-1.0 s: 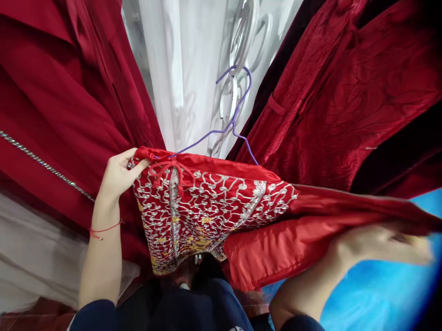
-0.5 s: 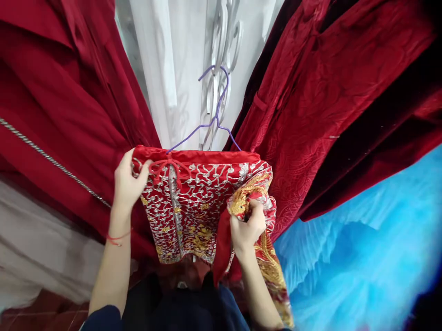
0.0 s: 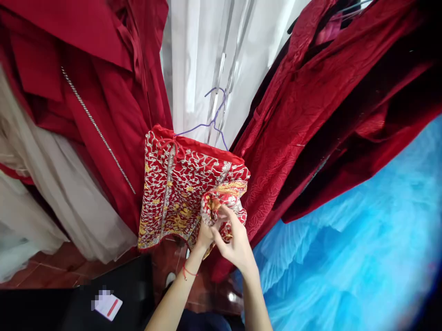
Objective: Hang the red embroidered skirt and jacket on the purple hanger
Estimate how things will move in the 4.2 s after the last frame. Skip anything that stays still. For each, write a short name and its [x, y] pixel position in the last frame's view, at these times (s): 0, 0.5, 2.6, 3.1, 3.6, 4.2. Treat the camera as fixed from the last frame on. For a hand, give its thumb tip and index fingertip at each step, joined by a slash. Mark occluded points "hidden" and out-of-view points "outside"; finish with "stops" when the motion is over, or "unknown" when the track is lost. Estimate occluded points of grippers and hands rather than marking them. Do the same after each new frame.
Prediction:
red embroidered jacket: [222, 207] [204, 305] hidden outside outside outside
left hand: [227, 220]/[221, 205] [173, 278]/[180, 258] unknown
right hand: [218, 227]/[222, 209] [219, 253]/[235, 229] outside outside outside outside

